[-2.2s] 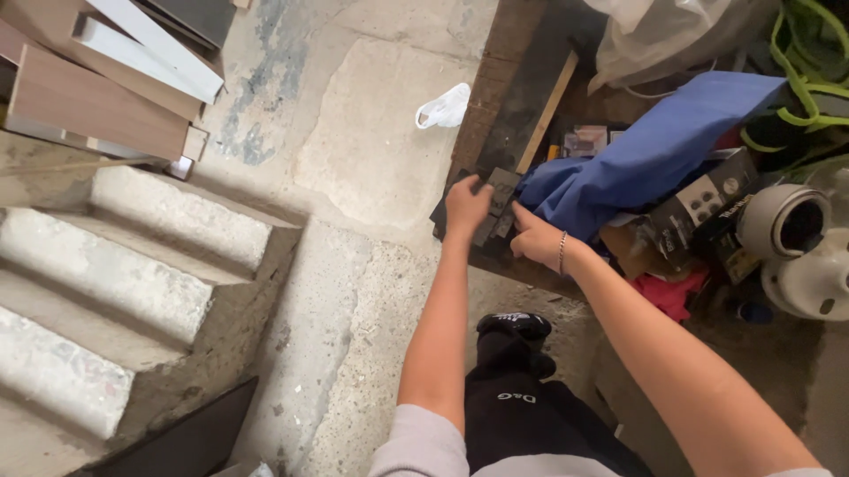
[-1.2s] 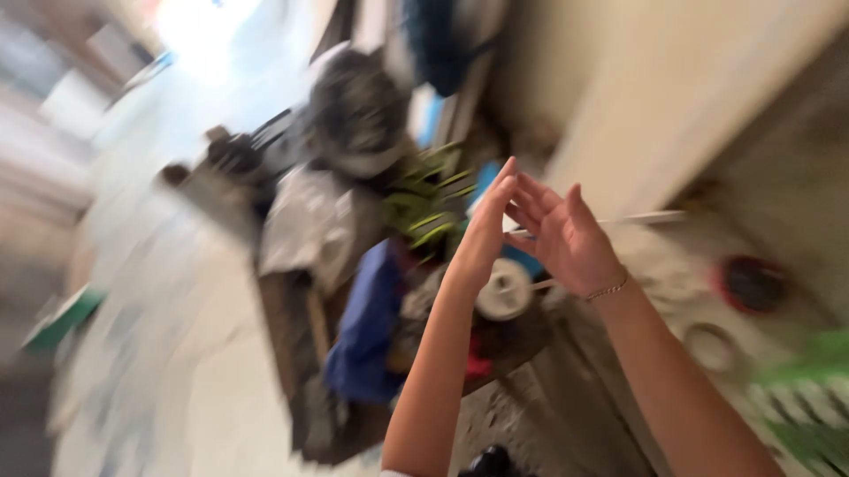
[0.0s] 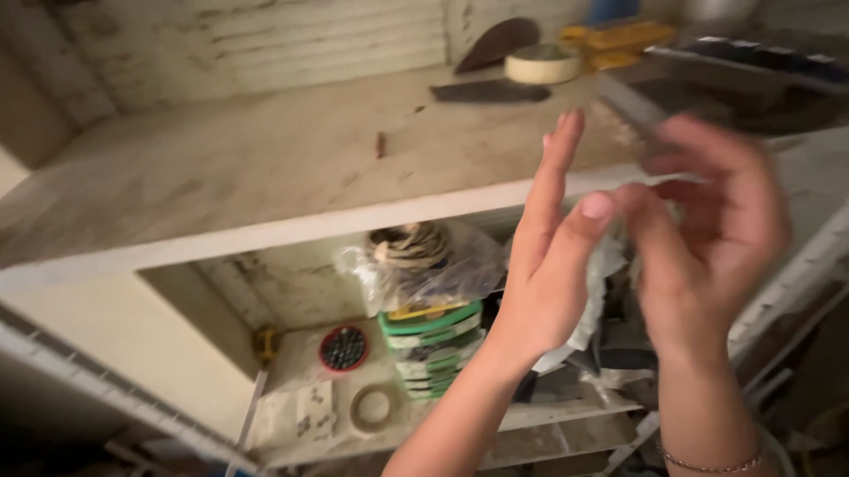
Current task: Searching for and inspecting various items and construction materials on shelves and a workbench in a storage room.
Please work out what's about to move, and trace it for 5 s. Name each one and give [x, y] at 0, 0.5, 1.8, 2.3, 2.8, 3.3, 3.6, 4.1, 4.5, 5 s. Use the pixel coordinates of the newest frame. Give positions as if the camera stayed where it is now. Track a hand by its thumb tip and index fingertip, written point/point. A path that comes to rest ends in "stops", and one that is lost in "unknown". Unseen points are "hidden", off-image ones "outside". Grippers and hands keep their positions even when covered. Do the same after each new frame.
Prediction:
stack of dark grey tile pieces: [643, 117] [684, 97] [529, 184] [226, 363] outside outside outside outside outside outside
left hand: [605, 201]/[571, 124] [639, 183]/[622, 119] [472, 193]/[493, 158] [200, 339]/[171, 327] outside outside outside outside outside outside
right hand: [616, 186]/[676, 125] [630, 125]/[715, 74] [551, 209]/[598, 194] [264, 399]/[311, 356] outside outside outside outside outside outside

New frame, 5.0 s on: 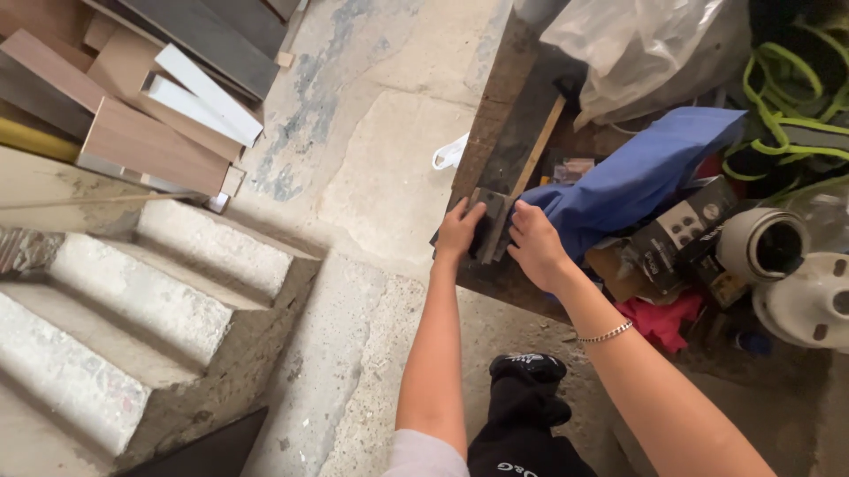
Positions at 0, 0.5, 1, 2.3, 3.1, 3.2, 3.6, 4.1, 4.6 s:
stack of dark grey tile pieces: [488, 224] [478, 284] stops
left hand: [481, 206]/[463, 196] [588, 201]/[575, 175] outside unknown
right hand: [523, 203]/[517, 207] [653, 220]/[641, 181] outside unknown

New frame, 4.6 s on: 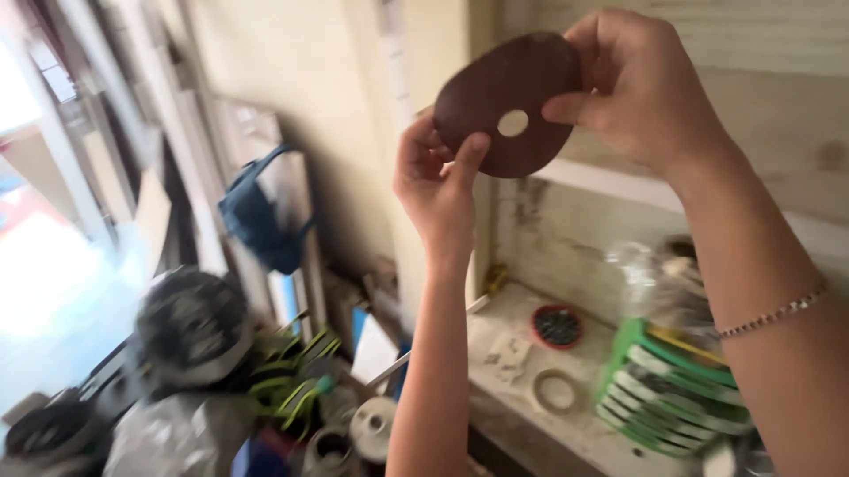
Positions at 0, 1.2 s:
brown sanding disc: [509, 106] outside
left hand: [482, 137]/[452, 122] outside
right hand: [547, 110]/[560, 69] outside

